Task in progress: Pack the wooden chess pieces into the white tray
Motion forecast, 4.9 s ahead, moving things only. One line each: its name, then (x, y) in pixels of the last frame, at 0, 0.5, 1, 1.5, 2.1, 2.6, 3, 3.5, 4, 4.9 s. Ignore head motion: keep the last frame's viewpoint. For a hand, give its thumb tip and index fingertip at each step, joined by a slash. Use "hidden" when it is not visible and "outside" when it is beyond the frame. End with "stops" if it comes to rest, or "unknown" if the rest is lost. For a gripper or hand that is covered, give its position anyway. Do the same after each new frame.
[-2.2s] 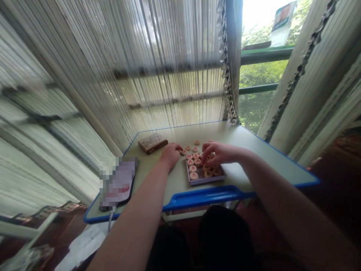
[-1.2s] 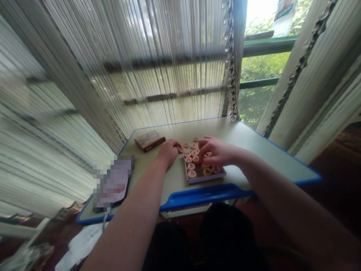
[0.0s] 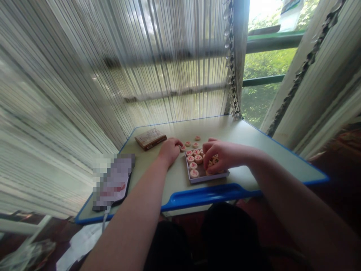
round wooden chess piece: (183, 149) (183, 149) (183, 148) (186, 142) (191, 144) (199, 156) (201, 169) hidden hidden hidden
left hand: (175, 147)/(182, 146) (176, 147)/(182, 146) (185, 146)/(183, 147) (188, 142)/(186, 141) (193, 148)/(191, 143) (179, 145)/(183, 145) (175, 142)/(179, 145) (176, 143)/(180, 146) (177, 145)/(181, 147) (180, 146)/(183, 149)
right hand: (208, 172)/(207, 171) (206, 167)/(205, 169) (202, 152)/(199, 153) (197, 151)/(192, 146) (195, 148)/(192, 144) (200, 162)/(198, 158) (203, 174)/(201, 171) (205, 172)/(203, 171) (202, 174)/(198, 173) (201, 170)/(204, 173)

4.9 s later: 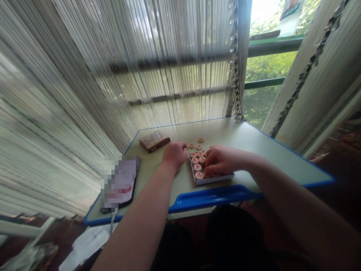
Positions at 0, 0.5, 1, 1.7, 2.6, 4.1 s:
round wooden chess piece: (199, 148) (199, 148) (199, 148) (199, 148) (206, 145) (215, 143)
left hand: (184, 148)/(187, 151) (183, 149)/(186, 151) (182, 149)/(185, 151) (184, 145)/(189, 141) (188, 149)/(187, 149) (179, 150)/(183, 143)
right hand: (207, 172)/(210, 175) (216, 172)/(210, 170) (217, 170)/(211, 173) (209, 137)/(201, 143) (211, 143)/(205, 144) (213, 143)/(213, 142)

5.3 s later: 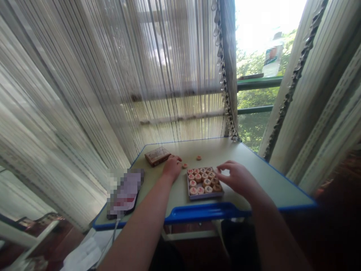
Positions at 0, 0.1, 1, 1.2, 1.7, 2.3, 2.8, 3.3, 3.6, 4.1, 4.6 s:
round wooden chess piece: (185, 166) (185, 166) (185, 166) (185, 166) (185, 166) (185, 165) (188, 161) (195, 170) (198, 180) (191, 171) (185, 162)
round wooden chess piece: (218, 173) (203, 178) (201, 186) hidden hidden hidden hidden hidden hidden hidden hidden
left hand: (177, 163)/(181, 162) (178, 163)/(181, 162) (181, 165)/(183, 164) (181, 165)/(183, 164) (181, 165)/(183, 165) (187, 166)/(187, 164) (191, 164)/(190, 156) (198, 178)/(201, 176) (199, 185)/(204, 184) (195, 169)/(198, 161) (187, 160)/(187, 161)
right hand: (216, 172)/(216, 172) (205, 181)/(203, 178) (202, 194)/(198, 187) (201, 192)/(198, 187) (202, 191)/(200, 189) (203, 190)/(200, 188) (204, 184)/(201, 179) (202, 183)/(197, 170) (200, 187)/(197, 176) (205, 182)/(201, 176) (201, 185)/(200, 182)

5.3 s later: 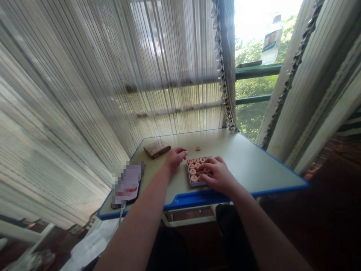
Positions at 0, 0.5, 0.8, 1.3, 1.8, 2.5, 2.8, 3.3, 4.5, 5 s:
round wooden chess piece: (186, 154) (186, 153) (186, 153) (187, 155) (190, 158) (199, 170) hidden hidden hidden hidden
left hand: (189, 152)/(188, 153) (189, 152)/(188, 153) (189, 152)/(189, 153) (190, 153)/(190, 154) (191, 157)/(191, 159) (197, 170)/(200, 174) (198, 171)/(199, 176) (198, 170)/(200, 175) (180, 154)/(186, 151) (179, 153)/(184, 152)
right hand: (201, 175)/(198, 172) (202, 174)/(200, 175) (201, 174)/(199, 173) (200, 173)/(198, 172) (202, 170)/(199, 171) (206, 172)/(201, 175) (204, 173)/(202, 175) (203, 173)/(203, 176) (201, 148)/(197, 146) (201, 150)/(201, 150)

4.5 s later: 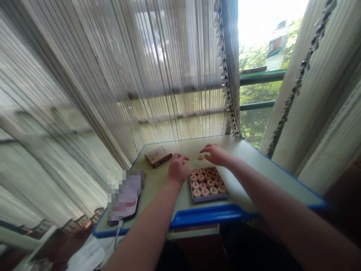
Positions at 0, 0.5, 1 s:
round wooden chess piece: (201, 157) (204, 158) (205, 173)
right hand: (205, 157)/(200, 155) (205, 159)/(204, 159) (208, 175)/(206, 170)

